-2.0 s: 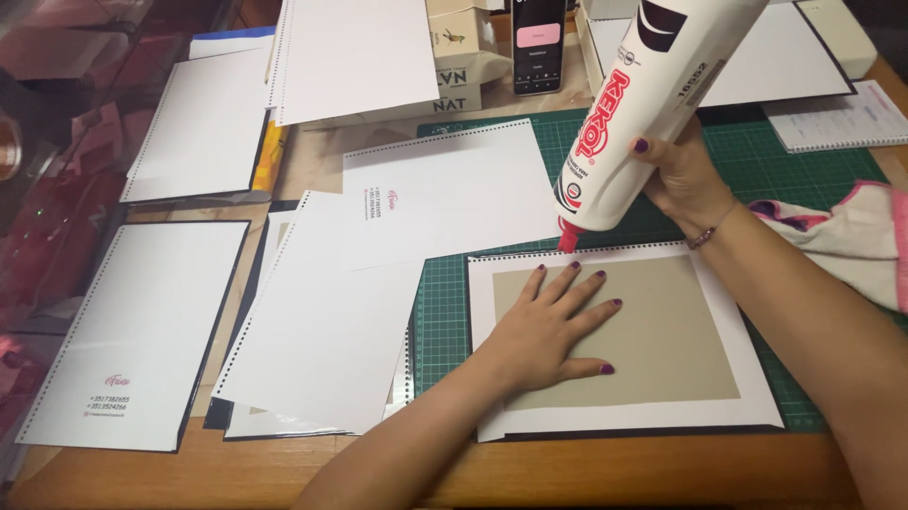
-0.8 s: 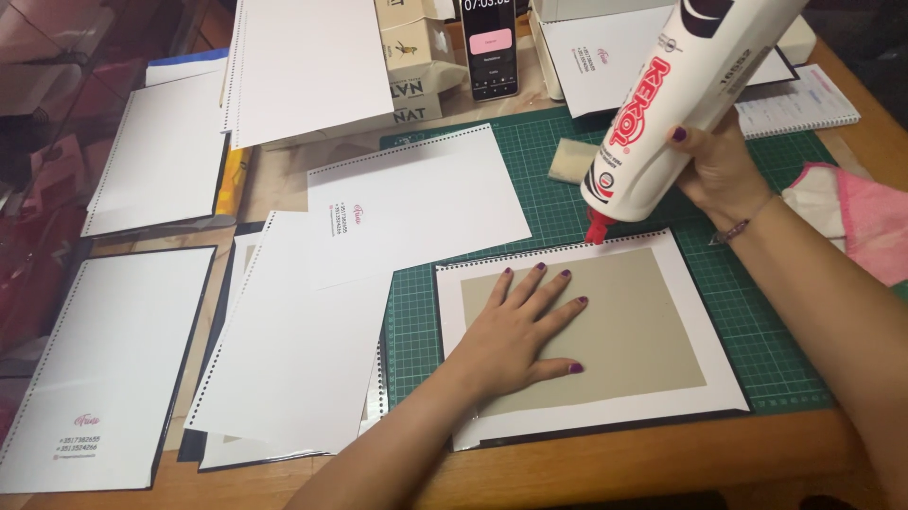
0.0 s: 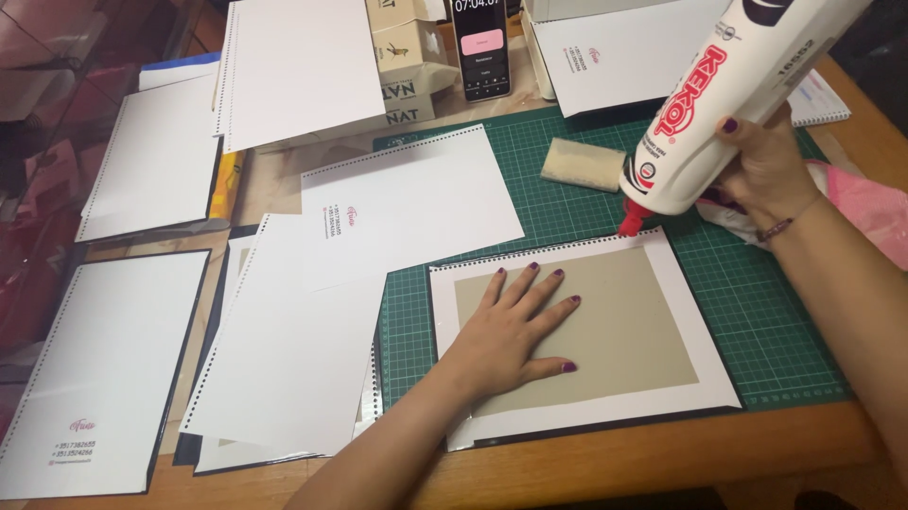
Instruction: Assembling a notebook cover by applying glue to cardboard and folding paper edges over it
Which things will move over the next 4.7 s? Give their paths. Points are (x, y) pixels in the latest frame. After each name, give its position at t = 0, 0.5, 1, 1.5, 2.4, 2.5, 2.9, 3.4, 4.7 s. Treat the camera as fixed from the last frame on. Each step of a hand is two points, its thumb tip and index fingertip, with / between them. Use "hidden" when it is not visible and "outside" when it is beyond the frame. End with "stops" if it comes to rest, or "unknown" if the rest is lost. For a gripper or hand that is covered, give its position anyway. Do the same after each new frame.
white glue bottle with red nozzle: (726, 76) (754, 75) (771, 72) (712, 63) (494, 120) (495, 119) (506, 118) (534, 112) (667, 100)
left hand: (573, 367)/(576, 299) (572, 367)/(576, 299) (572, 367)/(576, 299) (571, 365)/(575, 297) (570, 363)/(572, 296) (569, 362)/(571, 296) (570, 364)/(573, 296) (567, 363)/(572, 299) (551, 360)/(565, 311)
right hand: (715, 119)/(726, 66) (743, 116)/(757, 59) (762, 113)/(777, 57) (735, 77)/(706, 36) (459, 145)/(493, 111) (459, 145)/(493, 111) (469, 141)/(503, 108) (497, 136)/(531, 101) (643, 128)/(663, 88)

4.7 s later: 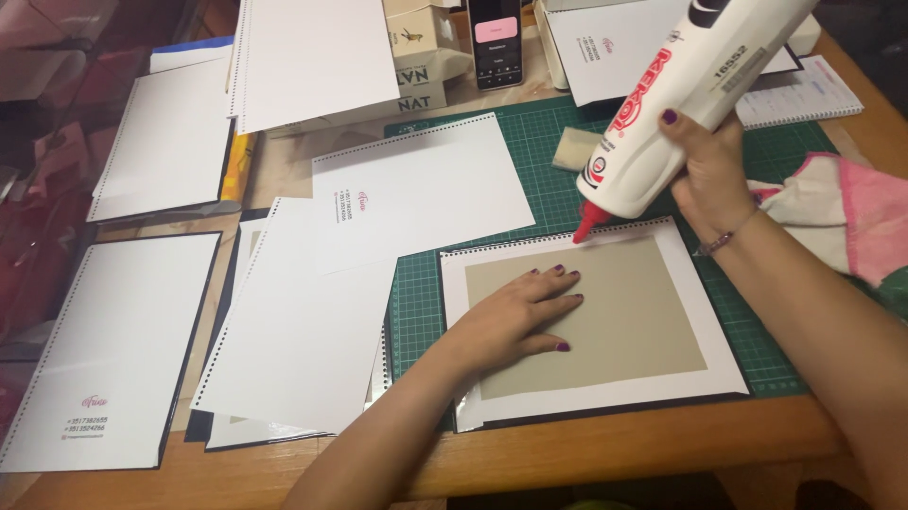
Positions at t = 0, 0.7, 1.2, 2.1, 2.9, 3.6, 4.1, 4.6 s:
white glue bottle with red nozzle: (687, 88) (786, 90) (829, 92) (863, 114) (892, 159) (898, 202) (900, 213) (877, 225)
right hand: (662, 115)/(682, 76) (762, 110)/(795, 68) (809, 115)/(849, 79) (845, 137)/(888, 98) (863, 178)/(905, 134) (879, 210)/(907, 165) (879, 230)/outside (863, 247)/outside

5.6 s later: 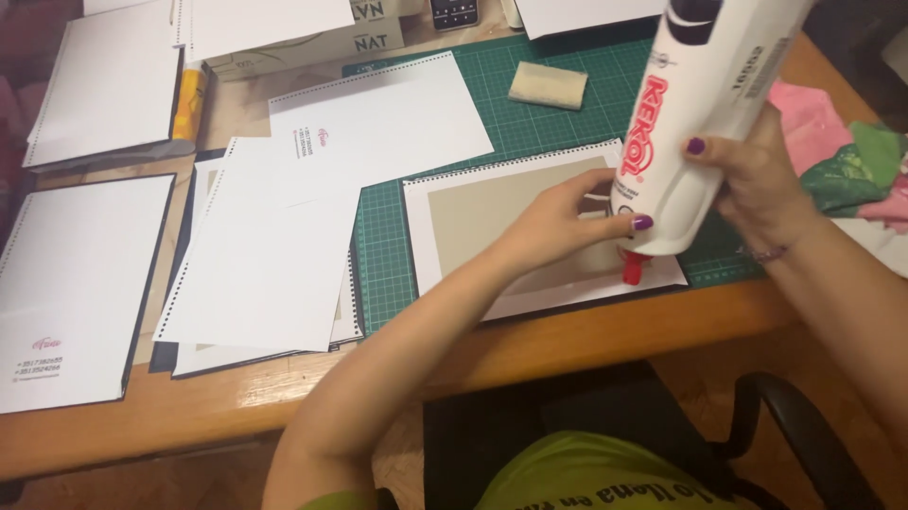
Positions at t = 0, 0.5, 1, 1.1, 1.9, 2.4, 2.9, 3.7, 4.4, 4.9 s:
white glue bottle with red nozzle: (698, 113) (616, 127) (504, 144) (484, 147) (379, 160) (350, 163) (356, 144) (393, 79) (402, 41) (407, 40)
left hand: (641, 223)/(636, 184) (608, 233)/(579, 186) (524, 246)/(494, 209) (510, 247)/(482, 213) (417, 260)/(392, 237) (391, 263)/(363, 247) (386, 246)/(362, 219) (400, 175)/(382, 163) (401, 133)/(381, 121) (399, 126)/(386, 101)
right hand: (683, 143)/(690, 83) (606, 165)/(593, 111) (503, 182)/(488, 123) (486, 183)/(468, 125) (384, 199)/(369, 146) (350, 205)/(333, 150) (354, 185)/(340, 132) (388, 107)/(385, 72) (399, 66)/(401, 31) (405, 60)/(409, 11)

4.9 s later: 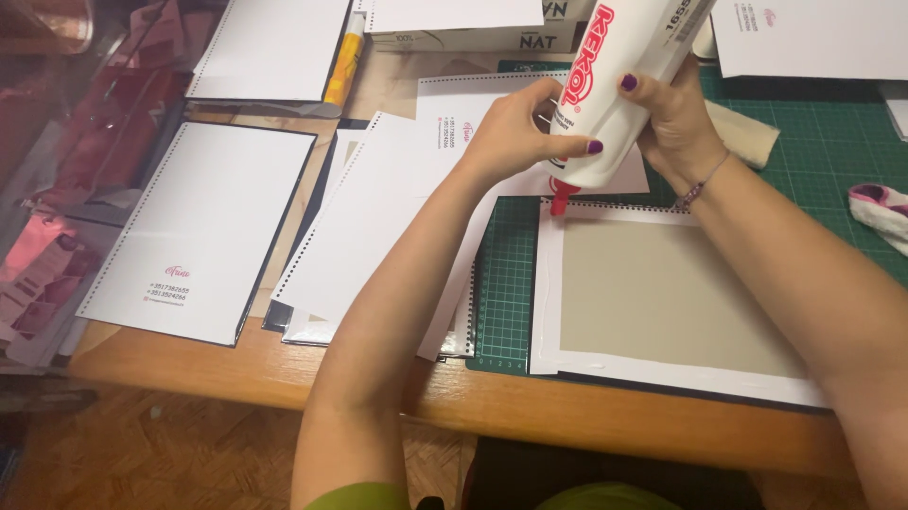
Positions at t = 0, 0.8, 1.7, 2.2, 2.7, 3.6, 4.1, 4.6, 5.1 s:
white glue bottle with red nozzle: (629, 57) (778, 135) (833, 207) outside outside (796, 101) outside outside outside
left hand: (590, 149)/(575, 115) (634, 184)/(643, 210) (614, 292)/(639, 258) (616, 292)/(641, 257) (613, 291)/(637, 256) (755, 169)/(790, 51) outside (853, 71)/(847, 31) (631, 148)/(627, 119)
right hand: (620, 79)/(634, 22) (787, 129)/(745, 101) (795, 234)/(792, 164) (865, 226)/(856, 159) (854, 211)/(893, 139) (799, 51)/(745, 80) (853, 63)/outside outside outside

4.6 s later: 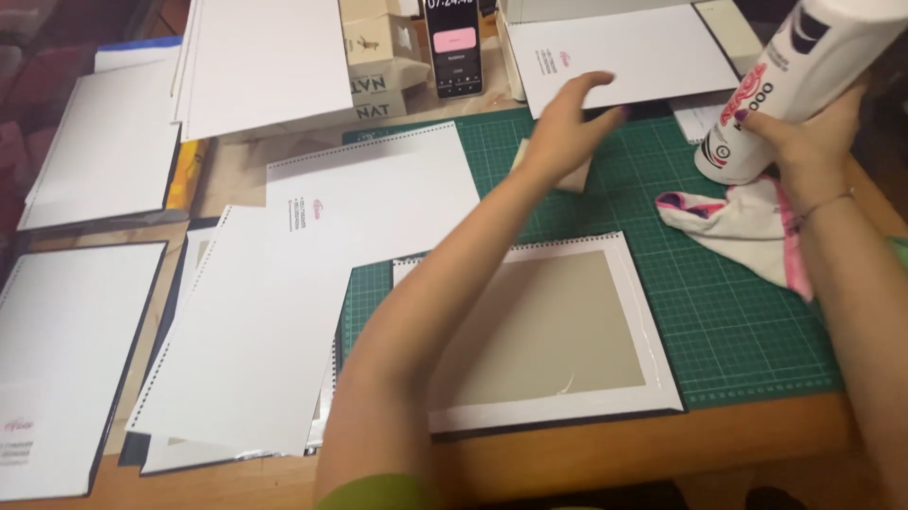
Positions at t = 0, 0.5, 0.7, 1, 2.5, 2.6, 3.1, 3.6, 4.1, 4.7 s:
white glue bottle with red nozzle: (794, 78) (773, 104) (769, 97) stops
grey cardboard cover with white folded border: (531, 330) (531, 330) (531, 330) (531, 330) (531, 334) (537, 322) (550, 322) (558, 284) (495, 173) (469, 226)
white, pink and green cloth: (759, 234) (759, 234) (759, 234) (745, 220) (761, 196) stops
left hand: (622, 111)/(612, 77) (452, 213)/(448, 184) (422, 248)/(420, 217) (423, 282)/(423, 250) (369, 289)/(369, 252) (364, 289)/(365, 252) (372, 290)/(373, 253) (308, 261)/(325, 231) (437, 236)/(426, 224) (403, 230)/(373, 189)
right hand: (746, 112)/(837, 60) (742, 136)/(780, 105) (737, 197)/(775, 144) (717, 216)/(728, 207) (668, 248)/(678, 214) (670, 250)/(682, 219) (670, 247)/(661, 215) (692, 223)/(684, 182) (645, 192)/(683, 148) (651, 169)/(628, 144)

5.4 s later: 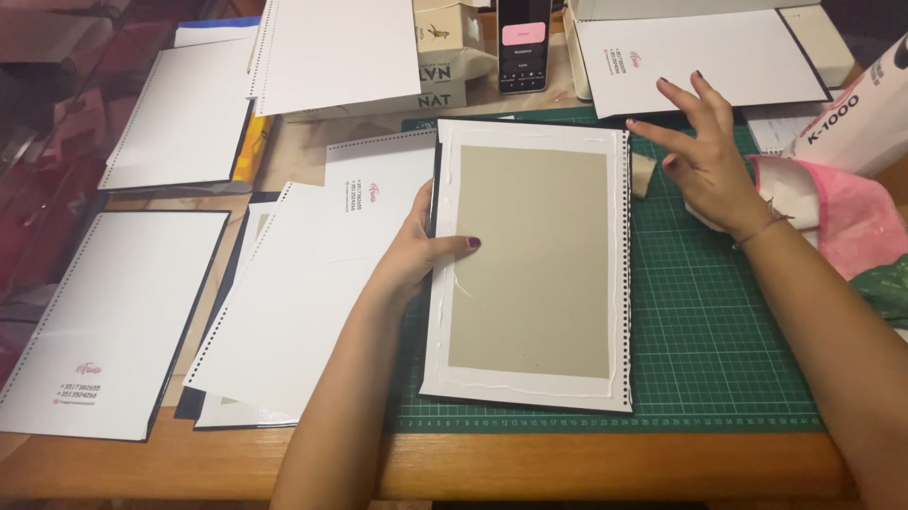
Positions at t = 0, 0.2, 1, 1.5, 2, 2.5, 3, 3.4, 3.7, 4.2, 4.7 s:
grey cardboard cover with white folded border: (529, 261) (529, 259) (526, 253) (527, 258) (519, 252) (519, 253) (519, 248) (519, 250) (521, 252) (519, 248) (516, 246)
right hand: (669, 158)/(633, 128) (664, 165)/(632, 135) (662, 173)/(623, 147) (675, 150)/(644, 117) (663, 173)/(623, 161) (657, 177)/(621, 156) (661, 200)/(633, 172) (627, 242)/(586, 219) (652, 162)/(622, 123) (653, 225)/(615, 185) (654, 262)/(615, 228)

